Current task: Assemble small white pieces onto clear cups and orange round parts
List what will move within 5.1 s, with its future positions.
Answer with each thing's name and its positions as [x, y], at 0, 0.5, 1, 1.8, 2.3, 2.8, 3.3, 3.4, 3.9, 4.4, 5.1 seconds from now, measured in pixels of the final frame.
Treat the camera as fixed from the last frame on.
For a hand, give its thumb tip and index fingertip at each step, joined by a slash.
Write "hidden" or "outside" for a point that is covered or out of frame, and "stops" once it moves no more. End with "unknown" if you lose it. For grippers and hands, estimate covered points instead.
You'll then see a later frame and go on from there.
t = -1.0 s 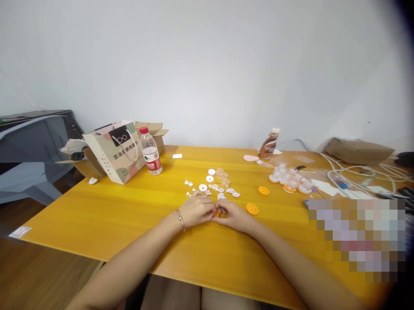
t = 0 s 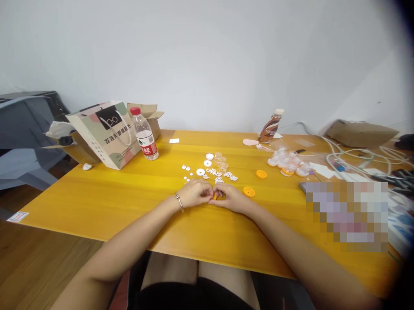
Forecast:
orange round plastic part: [215, 196] [214, 190] [214, 186] [217, 183] [217, 180] [229, 171] [244, 162] [238, 165] [216, 181] [216, 180] [225, 174]
left hand: [212, 197]/[211, 197] [212, 192]/[212, 191] [210, 182]/[212, 178] [214, 184]/[212, 181] [203, 192]/[202, 192] [207, 188]/[211, 186] [208, 189]/[205, 192] [208, 191]/[205, 193] [211, 186]/[210, 187] [213, 186]/[216, 187] [219, 197]/[221, 198]
right hand: [211, 202]/[214, 198] [212, 197]/[208, 188] [215, 188]/[212, 182] [217, 185]/[217, 177] [218, 183]/[217, 176] [229, 172]/[229, 166] [244, 164]/[247, 159] [238, 167]/[240, 162] [217, 187]/[216, 177] [218, 185]/[217, 176] [224, 177]/[224, 170]

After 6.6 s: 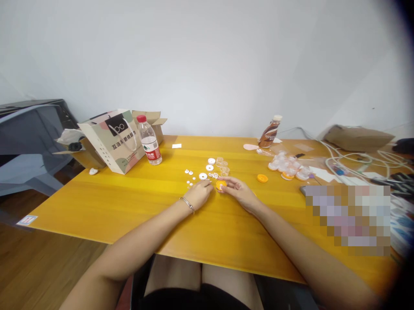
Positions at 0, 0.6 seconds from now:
left hand: [210, 189]/[212, 192] [211, 185]/[214, 182]

